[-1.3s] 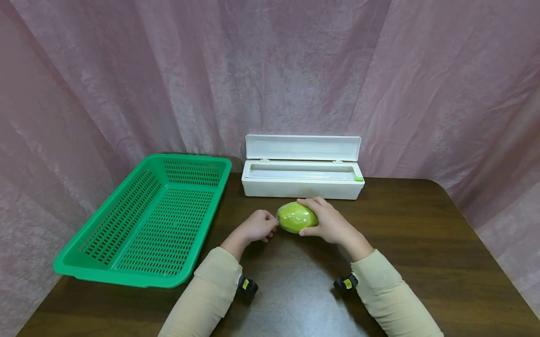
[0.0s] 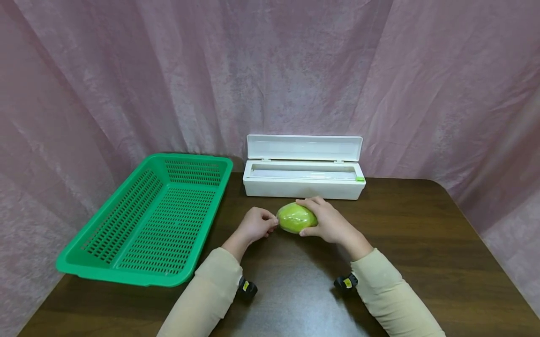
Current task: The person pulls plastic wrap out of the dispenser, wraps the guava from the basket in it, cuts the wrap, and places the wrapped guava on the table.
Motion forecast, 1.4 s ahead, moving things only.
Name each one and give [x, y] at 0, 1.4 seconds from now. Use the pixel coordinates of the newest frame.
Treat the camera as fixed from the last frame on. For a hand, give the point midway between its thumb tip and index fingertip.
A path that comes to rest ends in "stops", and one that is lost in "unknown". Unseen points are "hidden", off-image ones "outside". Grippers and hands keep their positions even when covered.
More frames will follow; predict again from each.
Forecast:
right hand: [295, 216] [310, 218]

